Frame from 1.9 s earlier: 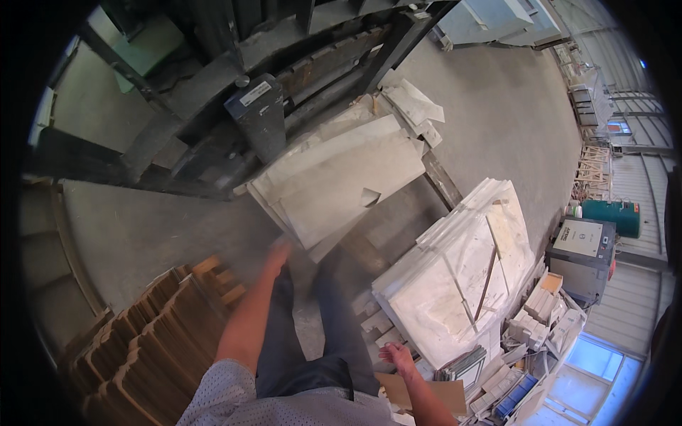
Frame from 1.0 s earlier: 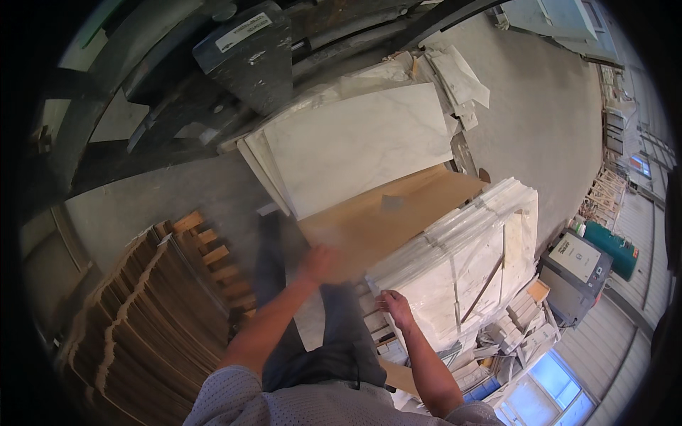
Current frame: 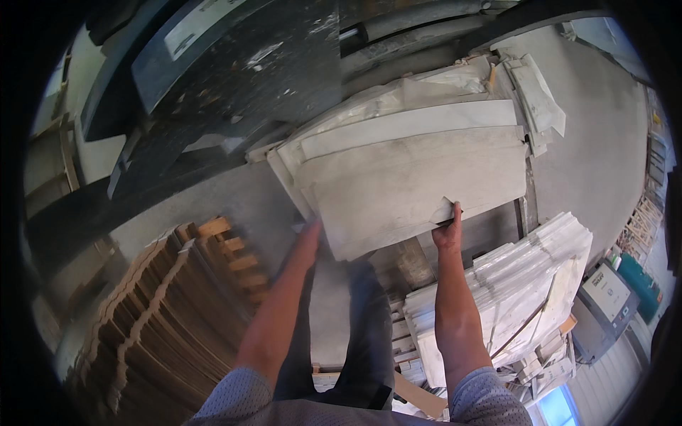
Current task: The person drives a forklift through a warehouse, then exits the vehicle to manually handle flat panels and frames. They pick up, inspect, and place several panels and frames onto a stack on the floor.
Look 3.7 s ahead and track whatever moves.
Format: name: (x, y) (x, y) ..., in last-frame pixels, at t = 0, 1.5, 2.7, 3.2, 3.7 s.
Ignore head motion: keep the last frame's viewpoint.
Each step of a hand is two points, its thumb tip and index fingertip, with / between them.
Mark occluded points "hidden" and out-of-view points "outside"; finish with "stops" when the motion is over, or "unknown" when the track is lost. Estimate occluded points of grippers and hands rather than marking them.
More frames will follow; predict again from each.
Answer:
white marble panel: (405, 124) (406, 120) (400, 121) (422, 122) (418, 132)
left hand: (315, 219)/(320, 219) (319, 227)/(320, 230) (304, 227)/(297, 219) (350, 133)/(334, 128) (345, 151)/(331, 147)
right hand: (458, 202)/(447, 198) (478, 193)/(469, 188) (472, 201)/(461, 195) (430, 219)/(416, 208) (429, 226)/(418, 216)

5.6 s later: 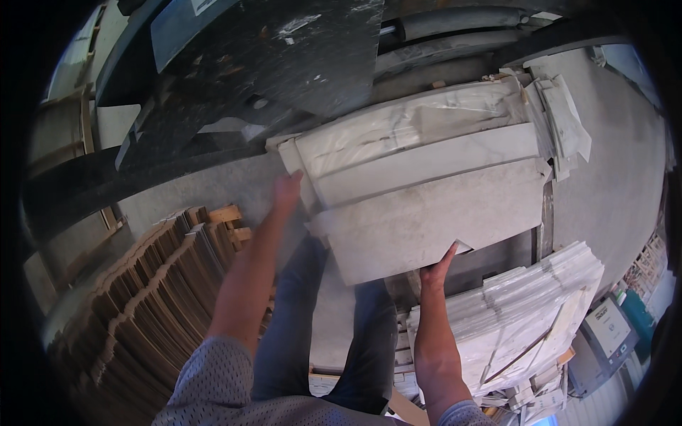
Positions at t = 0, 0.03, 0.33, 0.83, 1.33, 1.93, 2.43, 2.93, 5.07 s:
white-faced cardboard sheet with torn hole: (432, 218) (432, 219) (436, 218) (443, 213) (443, 192) (463, 200) stops
white marble panel: (424, 164) (424, 164) (435, 164) (443, 163) (449, 138) (467, 135) stops
left hand: (299, 172)/(295, 173) (300, 174)/(292, 173) (324, 150)/(311, 133) (332, 135)/(318, 127) (330, 132)/(320, 128) (298, 220)/(288, 212) (359, 330)/(354, 317) (281, 291)/(275, 282) (574, 227)/(562, 226)
right hand: (457, 244)/(443, 229) (457, 244)/(443, 230) (445, 261)/(430, 247) (418, 245)/(406, 226) (412, 235)/(402, 221) (405, 280)/(396, 277) (363, 311)/(349, 301) (436, 352)/(429, 348) (565, 321)/(561, 316)

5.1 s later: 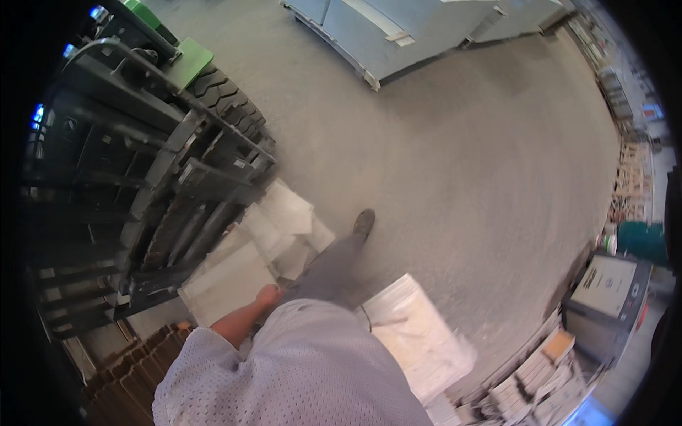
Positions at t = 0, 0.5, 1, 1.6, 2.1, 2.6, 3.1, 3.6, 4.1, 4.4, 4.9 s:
left hand: (282, 292)/(277, 294) (310, 267)/(304, 274) (339, 208)/(336, 219) (319, 92)/(310, 102) (229, 22)/(220, 31) (155, 0)/(147, 7) unknown
right hand: (375, 355)/(377, 351) (462, 253)/(456, 256) (468, 157)/(464, 164) (347, 51)/(346, 62) (385, 55)/(391, 56) outside (320, 3)/(324, 8) outside outside (106, 21)/(103, 24) (96, 42)/(93, 45)

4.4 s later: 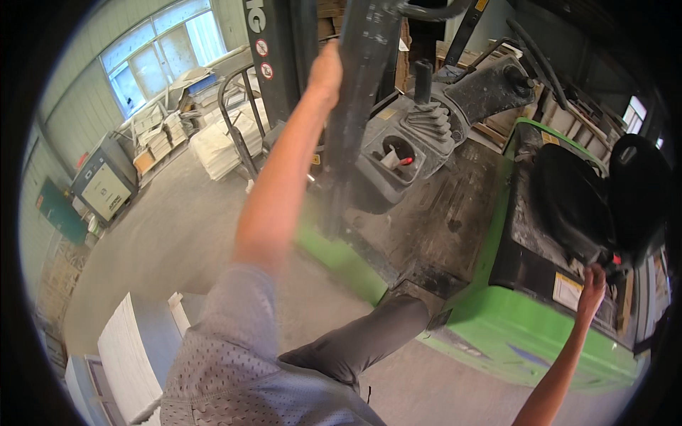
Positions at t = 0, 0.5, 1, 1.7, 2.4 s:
left hand: (330, 38)/(343, 52) (308, 70)/(321, 83) (297, 84)/(324, 97) (281, 100)/(295, 95) (437, 96)/(433, 118)
right hand: (589, 268)/(594, 264) (583, 244)/(586, 238) (577, 251)/(581, 242) (574, 207)/(578, 213) (550, 169)/(552, 175)

